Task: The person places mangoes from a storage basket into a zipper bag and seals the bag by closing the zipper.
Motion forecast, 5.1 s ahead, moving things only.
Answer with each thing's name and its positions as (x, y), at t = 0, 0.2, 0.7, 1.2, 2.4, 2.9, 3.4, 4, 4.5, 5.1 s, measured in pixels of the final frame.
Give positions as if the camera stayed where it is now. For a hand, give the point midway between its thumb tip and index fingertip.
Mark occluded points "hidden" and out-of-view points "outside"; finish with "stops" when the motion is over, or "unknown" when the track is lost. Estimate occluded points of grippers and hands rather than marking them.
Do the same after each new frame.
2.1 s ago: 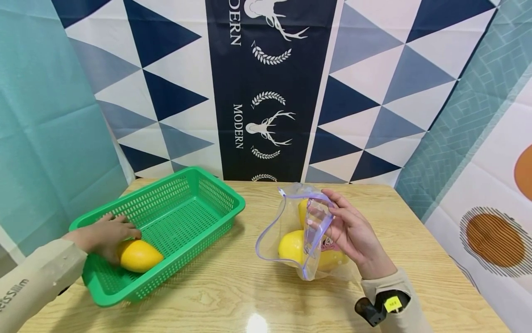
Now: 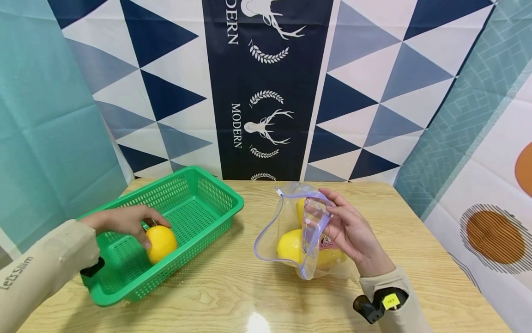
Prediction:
yellow mango: (161, 243) (162, 243) (160, 243) (158, 235) (172, 215) (184, 210) (196, 210) (214, 215) (232, 218) (257, 224)
left hand: (170, 238) (172, 238) (168, 238) (165, 228) (172, 208) (182, 205) (193, 206) (209, 212) (226, 216) (251, 221)

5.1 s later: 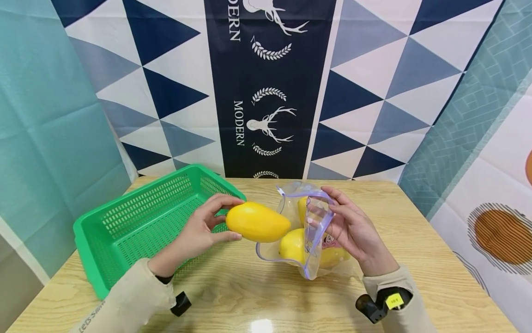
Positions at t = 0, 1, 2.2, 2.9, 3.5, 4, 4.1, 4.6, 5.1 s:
yellow mango: (258, 222) (281, 220) (292, 220) (295, 218) stops
left hand: (252, 219) (281, 222) (298, 225) (297, 224) (288, 210) (280, 214) (279, 214) (276, 213) (273, 208)

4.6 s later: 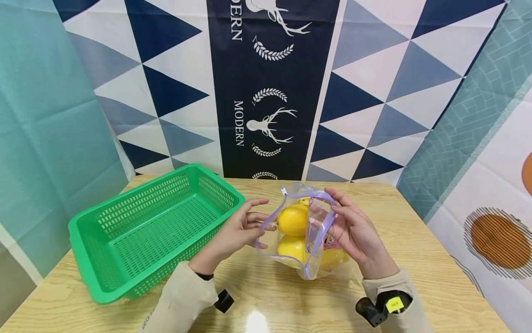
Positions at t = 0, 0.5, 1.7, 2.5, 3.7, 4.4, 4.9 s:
yellow mango: (293, 221) (296, 218) (288, 213) (279, 210) stops
clear zipper bag with purple seal: (303, 233) (303, 232) (292, 226) (281, 220) stops
left hand: (276, 214) (273, 210) (265, 189) (259, 177) stops
right hand: (339, 196) (341, 196) (334, 185) (320, 180) (326, 192) (303, 225) (302, 223)

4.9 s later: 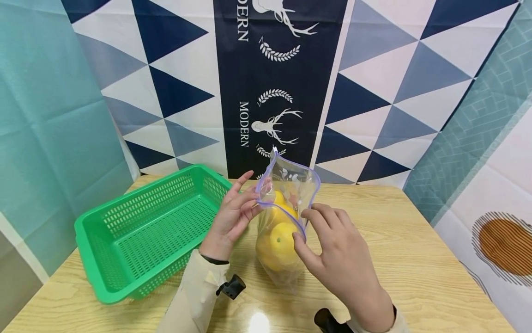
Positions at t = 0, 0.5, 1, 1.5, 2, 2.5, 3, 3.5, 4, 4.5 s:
yellow mango: (283, 216) (284, 216) (284, 218) (284, 221) (281, 225) (278, 232) (278, 235) (281, 234) stops
clear zipper bag with purple seal: (285, 221) (283, 221) (283, 222) (282, 224) (282, 227) (283, 230) (285, 232) stops
left hand: (263, 181) (265, 183) (264, 180) (254, 177) (250, 176) (255, 179) (252, 180) (247, 185) (248, 187) (250, 189)
right hand: (308, 226) (312, 224) (318, 228) (321, 235) (329, 247) (343, 255) (352, 246) (356, 230) (356, 213) (362, 198)

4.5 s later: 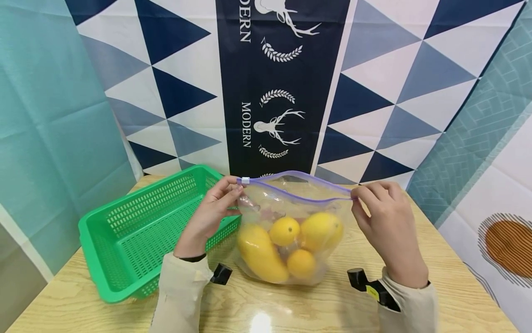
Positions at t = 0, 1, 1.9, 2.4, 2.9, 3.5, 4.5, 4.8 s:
yellow mango: (284, 231) (299, 229) (299, 229) (299, 230) (296, 233) hidden hidden hidden
clear zipper bag with purple seal: (290, 229) (301, 228) (302, 228) (302, 228) (305, 229) (309, 231) (313, 234) (313, 235)
left hand: (252, 189) (260, 191) (263, 191) (264, 193) (269, 196) (279, 200) (284, 209) (285, 209)
right hand: (365, 198) (378, 189) (354, 184) (318, 186) (297, 190) (289, 195) (288, 198) (289, 201)

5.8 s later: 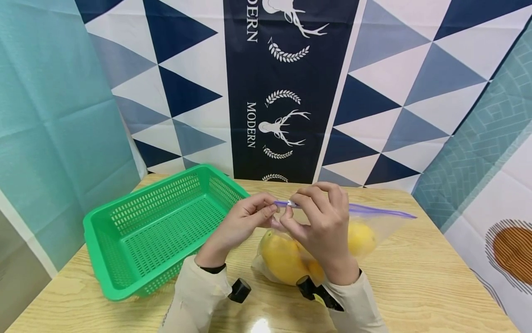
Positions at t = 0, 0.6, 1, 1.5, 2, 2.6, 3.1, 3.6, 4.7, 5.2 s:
clear zipper bag with purple seal: (318, 239) (317, 238) (315, 237) (313, 236) (310, 235) (307, 235) (304, 234) (303, 236) (303, 240) (302, 240)
left hand: (287, 210) (282, 209) (279, 207) (276, 205) (271, 203) (265, 200) (260, 198) (260, 199) stops
right hand: (301, 203) (305, 201) (309, 200) (314, 199) (319, 198) (324, 196) (325, 199) (327, 206) (341, 218) (346, 220)

